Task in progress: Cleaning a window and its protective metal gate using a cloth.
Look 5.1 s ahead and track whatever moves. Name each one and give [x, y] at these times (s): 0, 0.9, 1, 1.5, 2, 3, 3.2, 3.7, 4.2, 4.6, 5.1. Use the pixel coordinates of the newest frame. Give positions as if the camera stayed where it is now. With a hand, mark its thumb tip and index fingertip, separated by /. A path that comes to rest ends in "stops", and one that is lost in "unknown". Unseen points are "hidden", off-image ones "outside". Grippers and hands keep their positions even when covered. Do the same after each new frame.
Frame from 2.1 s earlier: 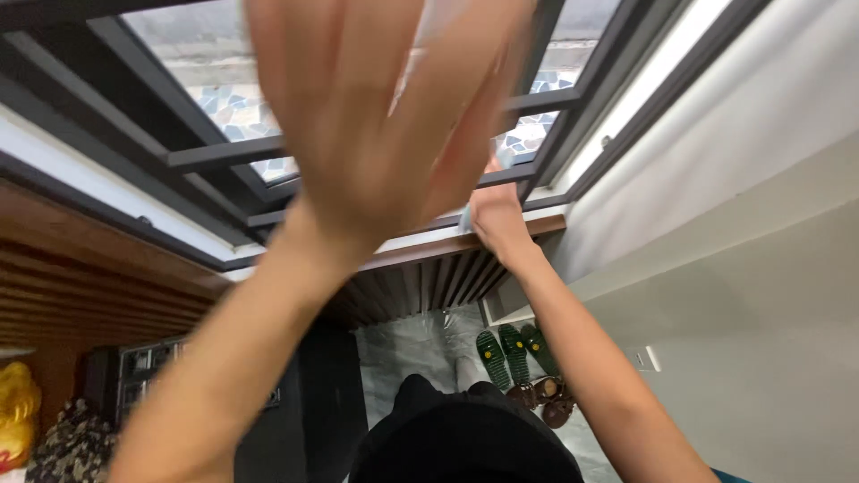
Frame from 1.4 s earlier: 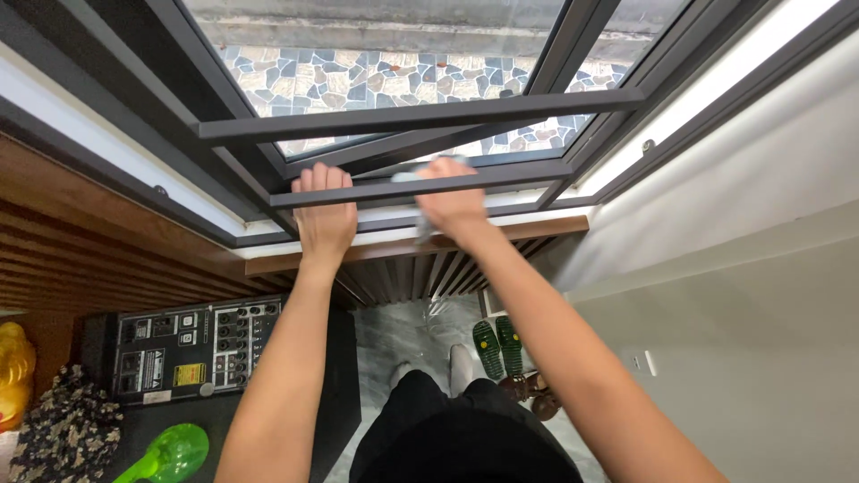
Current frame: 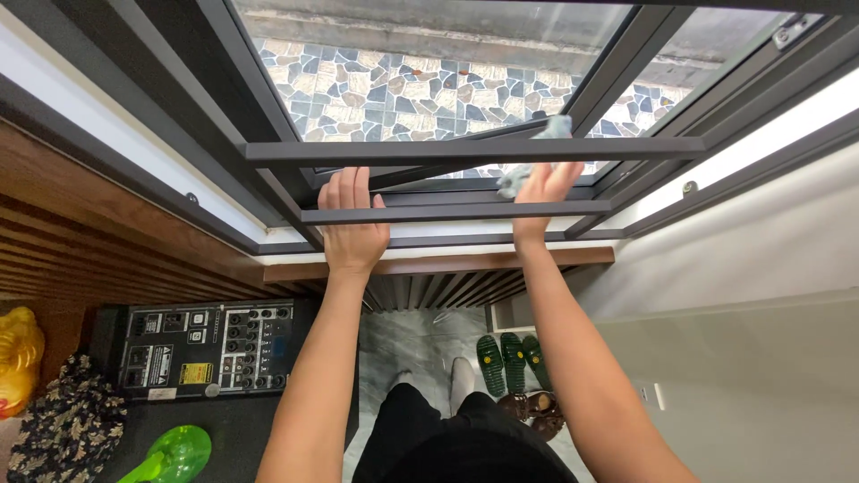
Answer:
light blue-grey cleaning cloth: [534, 158] [508, 181] [507, 196] [402, 192] [511, 188] [513, 183] [470, 187] [442, 187] [492, 180] [420, 183] [484, 191]
left hand: [379, 198]/[364, 168] [377, 200]/[363, 168] [375, 198]/[360, 166] [372, 196]/[359, 183] [376, 199]/[368, 199] [377, 200]/[370, 208] [380, 200]/[373, 207] [378, 197]/[371, 204] [382, 192]/[376, 198] [385, 193]/[379, 196] [471, 201]/[446, 177]
right hand: [539, 155]/[547, 143] [521, 193]/[516, 169] [493, 208]/[487, 189] [367, 197]/[370, 185] [495, 203]/[497, 189] [526, 191]/[525, 177] [473, 202]/[473, 187] [438, 216]/[431, 189] [481, 200]/[477, 182] [408, 207]/[402, 184] [492, 226]/[511, 188]

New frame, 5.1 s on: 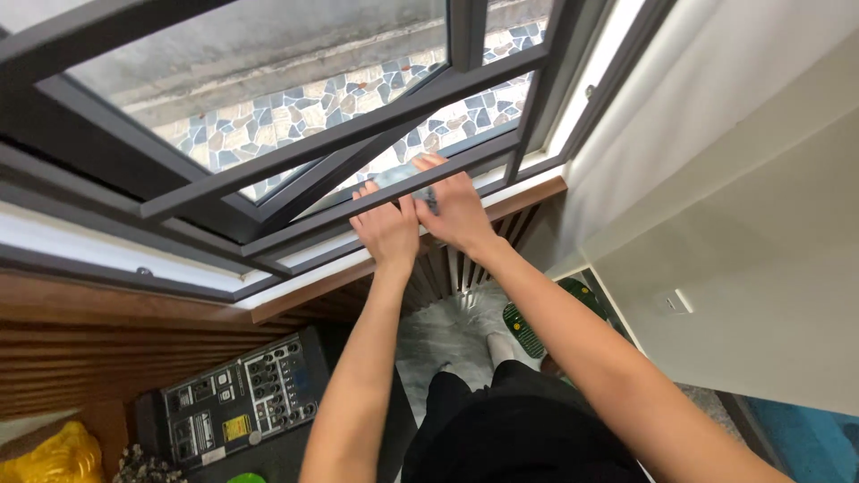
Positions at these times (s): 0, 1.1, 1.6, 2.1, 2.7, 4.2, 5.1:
light blue-grey cleaning cloth: [403, 177] [458, 158] [468, 157] [389, 180] [464, 163] [399, 177] [333, 206]
left hand: [401, 191]/[370, 179] [500, 167]/[502, 145] [510, 160]/[515, 142] [403, 204]/[408, 183] [509, 168]/[519, 143] [448, 184]/[448, 159] [353, 221]/[349, 201]
right hand: [419, 204]/[418, 165] [531, 166]/[526, 151] [533, 158]/[534, 147] [530, 159]/[526, 150] [536, 166]/[533, 155] [524, 162]/[508, 128] [501, 151]/[485, 128]

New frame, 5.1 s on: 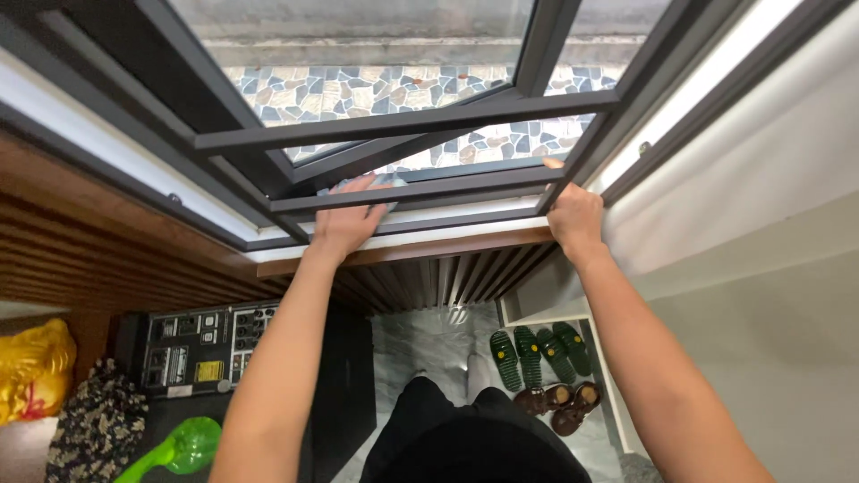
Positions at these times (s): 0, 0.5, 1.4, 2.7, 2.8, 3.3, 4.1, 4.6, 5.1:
light blue-grey cleaning cloth: [373, 185] [367, 185] [275, 276] [229, 235] [229, 230] [260, 220] [223, 256] [264, 273] [306, 294]
left hand: [387, 206]/[390, 185] [375, 196]/[369, 180] [289, 282]/[283, 270] [271, 242]/[256, 220] [269, 232]/[257, 212] [240, 261]/[248, 235] [183, 285]/[204, 252] [253, 326]/[235, 249] [254, 286]/[227, 236]
right hand: [550, 189]/[544, 162] [551, 186]/[541, 175] [488, 217]/[491, 196] [380, 141]/[421, 178] [379, 140]/[419, 176] [378, 145]/[413, 174] [348, 190]/[357, 187] [312, 275]/[282, 244] [335, 257]/[333, 243]

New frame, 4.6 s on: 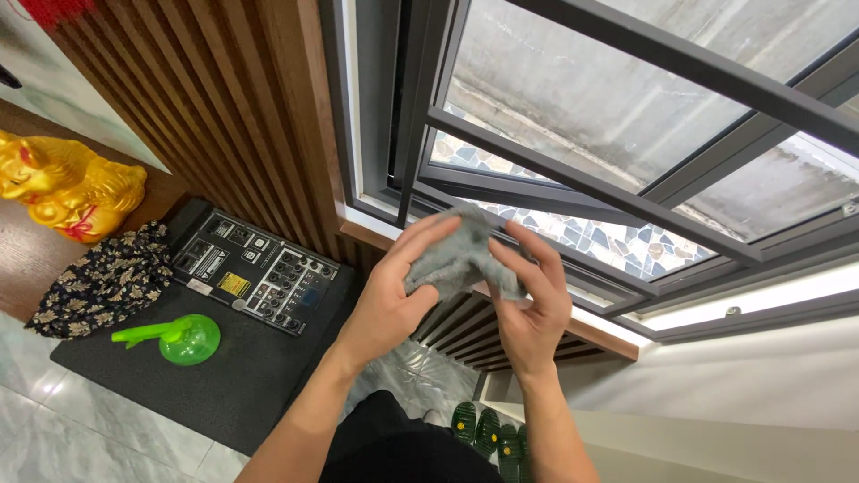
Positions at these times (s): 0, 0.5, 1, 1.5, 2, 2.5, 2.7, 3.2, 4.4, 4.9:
light blue-grey cleaning cloth: [460, 255] [458, 286] [416, 225] [380, 175] [382, 111] [384, 54] [385, 70] hidden outside hidden
left hand: [428, 290]/[459, 225] [433, 257]/[436, 207] [355, 203]/[339, 174] [343, 88]/[301, 21] [337, 89]/[311, 29] [341, 99]/[317, 41] [342, 96]/[318, 37] [338, 99]/[322, 44] outside unknown
right hand: [484, 277]/[492, 243] [494, 271]/[492, 258] [426, 227]/[425, 206] [364, 205]/[377, 178] [374, 144]/[381, 108] [377, 87]/[388, 43] [378, 99]/[388, 57] unknown

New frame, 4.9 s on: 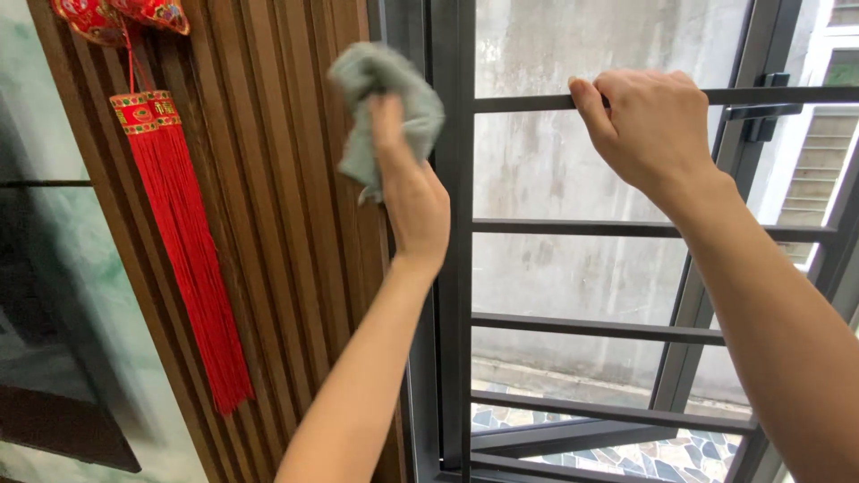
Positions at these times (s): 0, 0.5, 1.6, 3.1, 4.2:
light blue-grey cleaning cloth: [387, 115] [421, 68] [430, 47] outside [431, 55]
left hand: [416, 151]/[393, 109] [440, 101]/[413, 47] [464, 95]/[434, 31] [485, 5]/outside [455, 47]/[438, 2]
right hand: [577, 91]/[613, 126] [565, 96]/[602, 134] [584, 90]/[614, 134] [585, 99]/[610, 141] [591, 103]/[618, 148]

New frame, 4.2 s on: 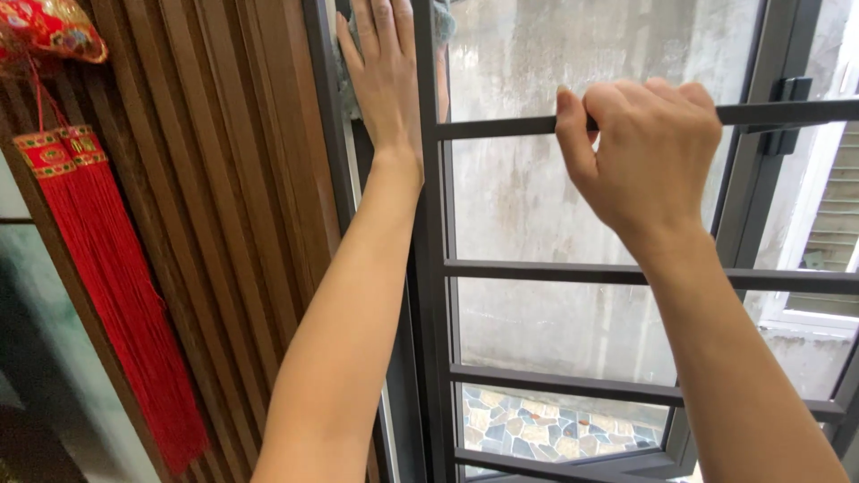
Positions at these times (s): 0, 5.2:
light blue-grey cleaning cloth: [389, 47] outside
left hand: [419, 37]/outside [424, 482]/[436, 478]

